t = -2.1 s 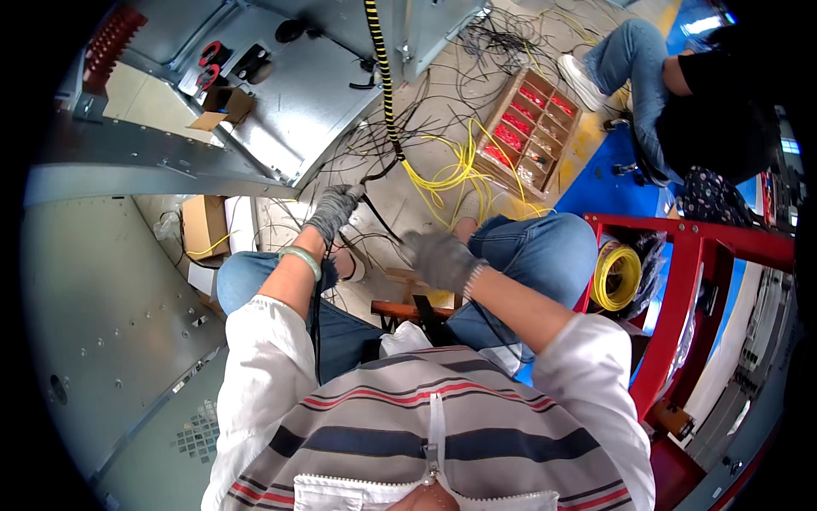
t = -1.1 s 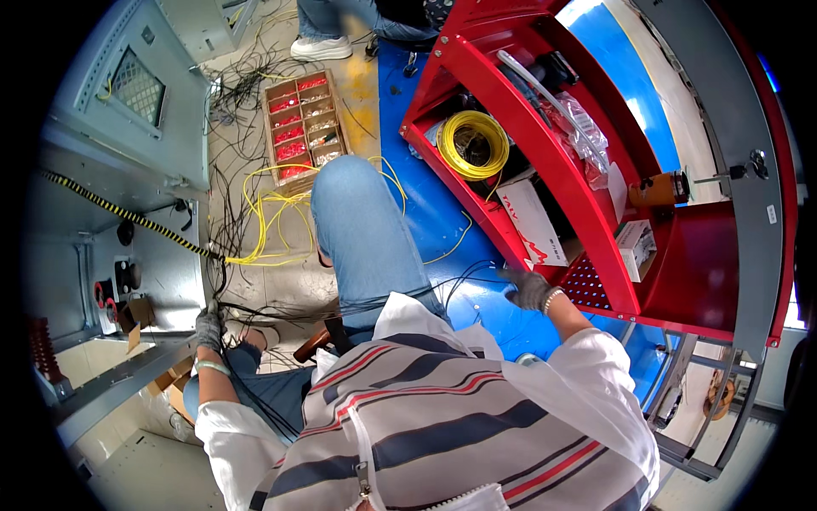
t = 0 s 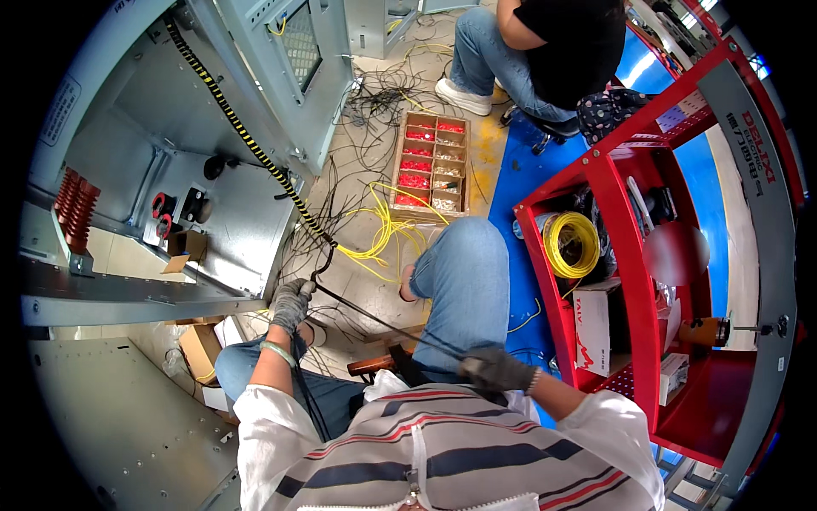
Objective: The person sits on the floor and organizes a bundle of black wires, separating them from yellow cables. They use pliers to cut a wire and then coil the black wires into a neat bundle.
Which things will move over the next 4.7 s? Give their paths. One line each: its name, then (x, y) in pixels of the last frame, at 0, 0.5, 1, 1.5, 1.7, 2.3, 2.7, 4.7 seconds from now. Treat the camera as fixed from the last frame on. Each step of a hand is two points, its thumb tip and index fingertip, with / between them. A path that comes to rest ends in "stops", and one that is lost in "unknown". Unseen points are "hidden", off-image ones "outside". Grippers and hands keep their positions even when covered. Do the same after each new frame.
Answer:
bundle of loose black wires: (351, 307) (326, 306) (306, 308) (291, 301) stops
left hand: (311, 283)/(311, 290) (297, 283)/(298, 285) (290, 301)/(285, 291) (384, 273)/(373, 248) (461, 287)/(456, 252) (478, 291)/(468, 259) (484, 296)/(477, 265) (485, 323)/(480, 291)
right hand: (467, 371)/(463, 373) (537, 360)/(536, 361) (530, 312)/(532, 310) (560, 306)/(567, 306) (563, 299)/(568, 297) (570, 267)/(571, 273) (556, 255)/(557, 255) (587, 303)/(592, 305)

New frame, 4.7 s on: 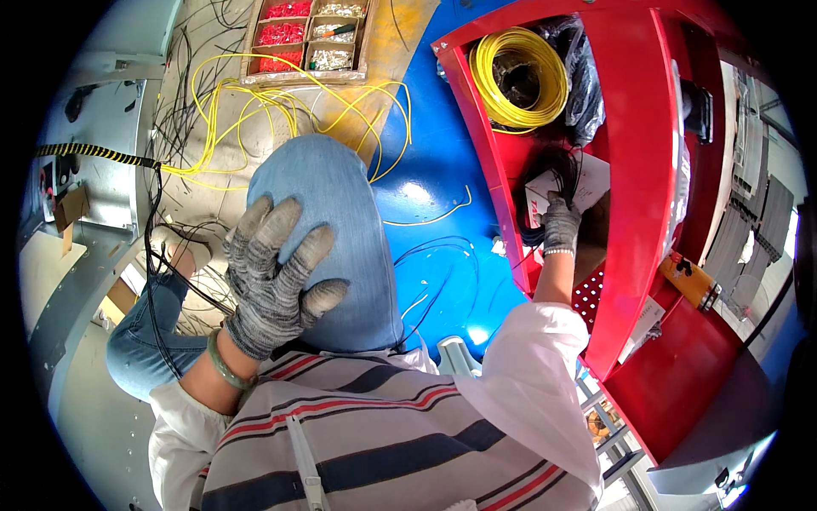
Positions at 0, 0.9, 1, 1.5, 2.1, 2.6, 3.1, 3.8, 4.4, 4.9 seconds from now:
coil of black wire: (549, 189) (356, 210) (338, 221) hidden hidden hidden hidden (247, 71) (446, 230) (413, 210)
left hand: (345, 288)/(327, 232) (423, 342)/(419, 276) (337, 403)/(364, 358) unknown
right hand: (544, 190)/(550, 192) (354, 348)/(376, 317) (349, 402)/(371, 371) (352, 204)/(370, 141) (629, 481)/(631, 437) outside outside (636, 510)/(641, 504) outside/(656, 500) (686, 468)/(700, 466)

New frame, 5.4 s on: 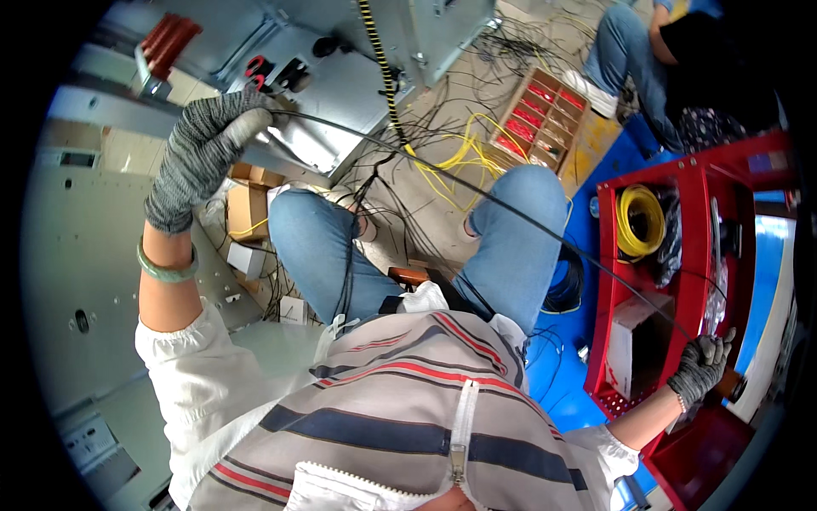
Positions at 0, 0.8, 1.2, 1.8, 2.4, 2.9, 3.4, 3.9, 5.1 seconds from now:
bundle of loose black wires: (364, 194) (364, 194) (364, 194) (364, 194) (364, 194) (391, 239) (379, 177) (326, 157) (264, 152)
left hand: (258, 124)/(271, 112) (204, 211)/(209, 217) (269, 188)/(287, 175) (249, 222)/(251, 224) (348, 173)/(353, 160) (317, 225)/(323, 224) (343, 189)/(352, 183) (237, 207)/(245, 221) (112, 238)/(115, 245)
right hand: (726, 344)/(731, 327) (675, 262)/(666, 262) (533, 190)/(563, 137) (494, 193)/(496, 203) (439, 160)/(440, 164) (398, 216)/(387, 203) (401, 161)/(397, 156) (437, 132)/(438, 130) (541, 116)/(538, 116)

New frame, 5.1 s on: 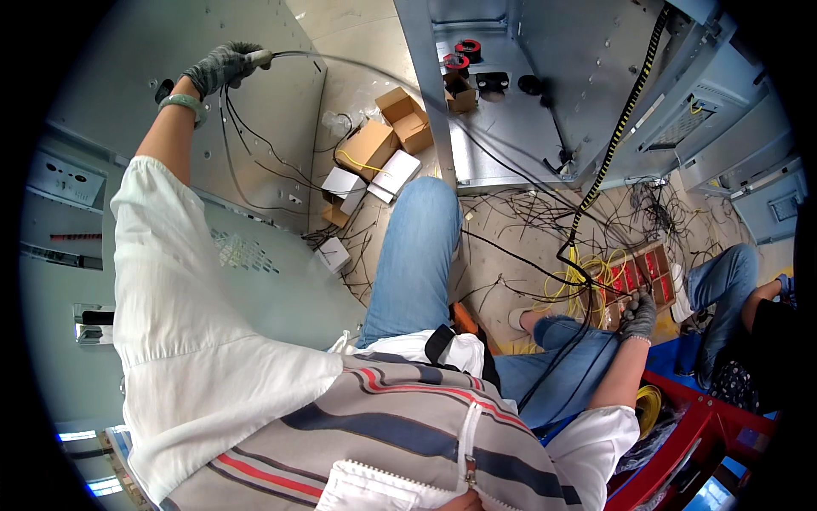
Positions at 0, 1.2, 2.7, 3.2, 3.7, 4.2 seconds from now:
bundle of loose black wires: (466, 134) (572, 129) (513, 190) (505, 231) (509, 221) (487, 223)
left hand: (269, 56)/(263, 64) (470, 134)/(537, 143) (534, 185)/(538, 210) (424, 112)/(451, 124) (475, 156)/(528, 162) (447, 125)/(501, 152)
right hand: (645, 288)/(643, 285) (616, 162)/(604, 171) (555, 211)/(547, 216) (605, 223)/(587, 220) (593, 204)/(577, 187) (632, 309)/(623, 317)

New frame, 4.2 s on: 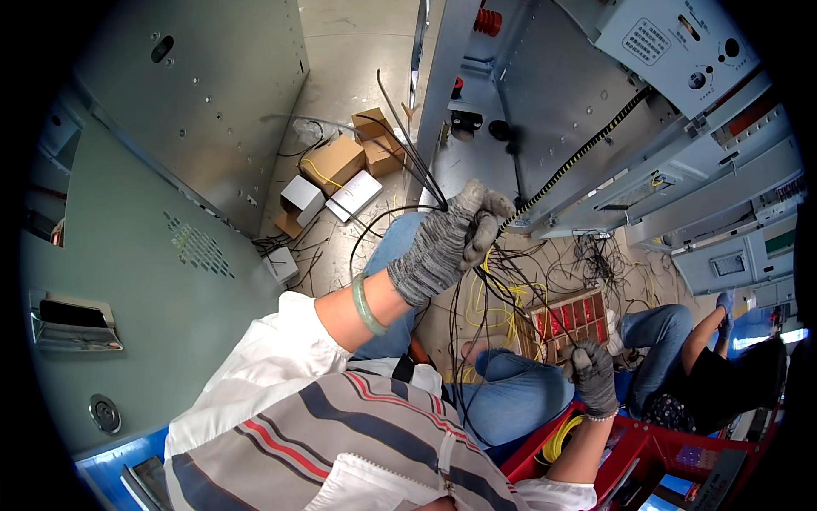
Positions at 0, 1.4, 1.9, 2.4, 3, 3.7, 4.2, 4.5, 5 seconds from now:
bundle of loose black wires: (485, 268) (546, 207) (535, 281) (538, 284) (496, 226) (442, 283) (463, 292) (457, 304) (456, 259)
right hand: (587, 353)/(577, 359) (568, 300)/(553, 299) (628, 379)/(622, 374) (584, 327)/(584, 307) (513, 305)/(508, 293) (446, 306)/(440, 296) (481, 338)/(485, 328) (564, 434)/(560, 434) (489, 266)/(490, 271)

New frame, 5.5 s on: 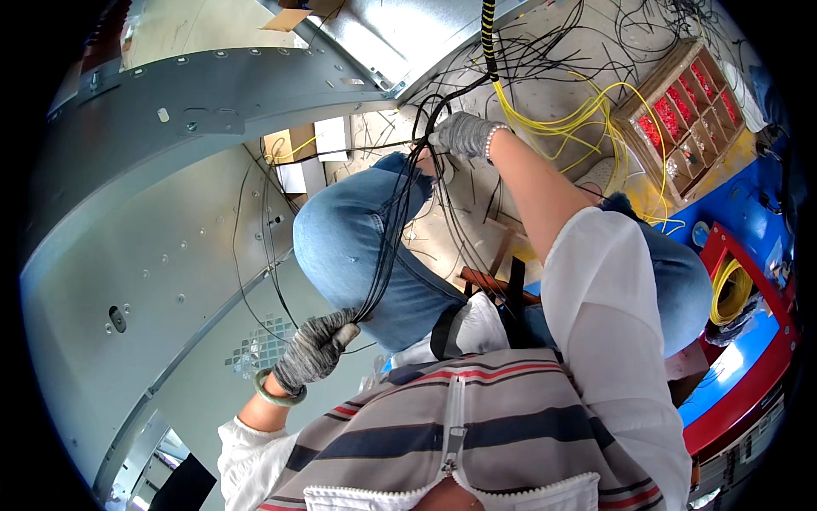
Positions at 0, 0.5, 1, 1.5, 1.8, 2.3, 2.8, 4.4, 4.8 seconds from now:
bundle of loose black wires: (403, 185) (409, 171) (436, 137) (452, 136) (495, 116) (588, 159) (580, 236) (572, 409) (601, 342)
left hand: (357, 331)/(364, 319) (369, 261)/(349, 239) (434, 124)/(429, 124) (450, 112)/(439, 115) (459, 92)/(451, 99) (461, 79)/(449, 96) (421, 101)/(412, 95) (557, 443)/(573, 430) (567, 429)/(581, 398)
right hand: (440, 145)/(448, 142) (426, 125)/(438, 139) (443, 137)/(445, 138) (451, 138)/(446, 146) (554, 177)/(543, 174) (745, 316)/(732, 318) (686, 439)/(679, 429) (716, 341)/(705, 341) (698, 366)/(676, 364)

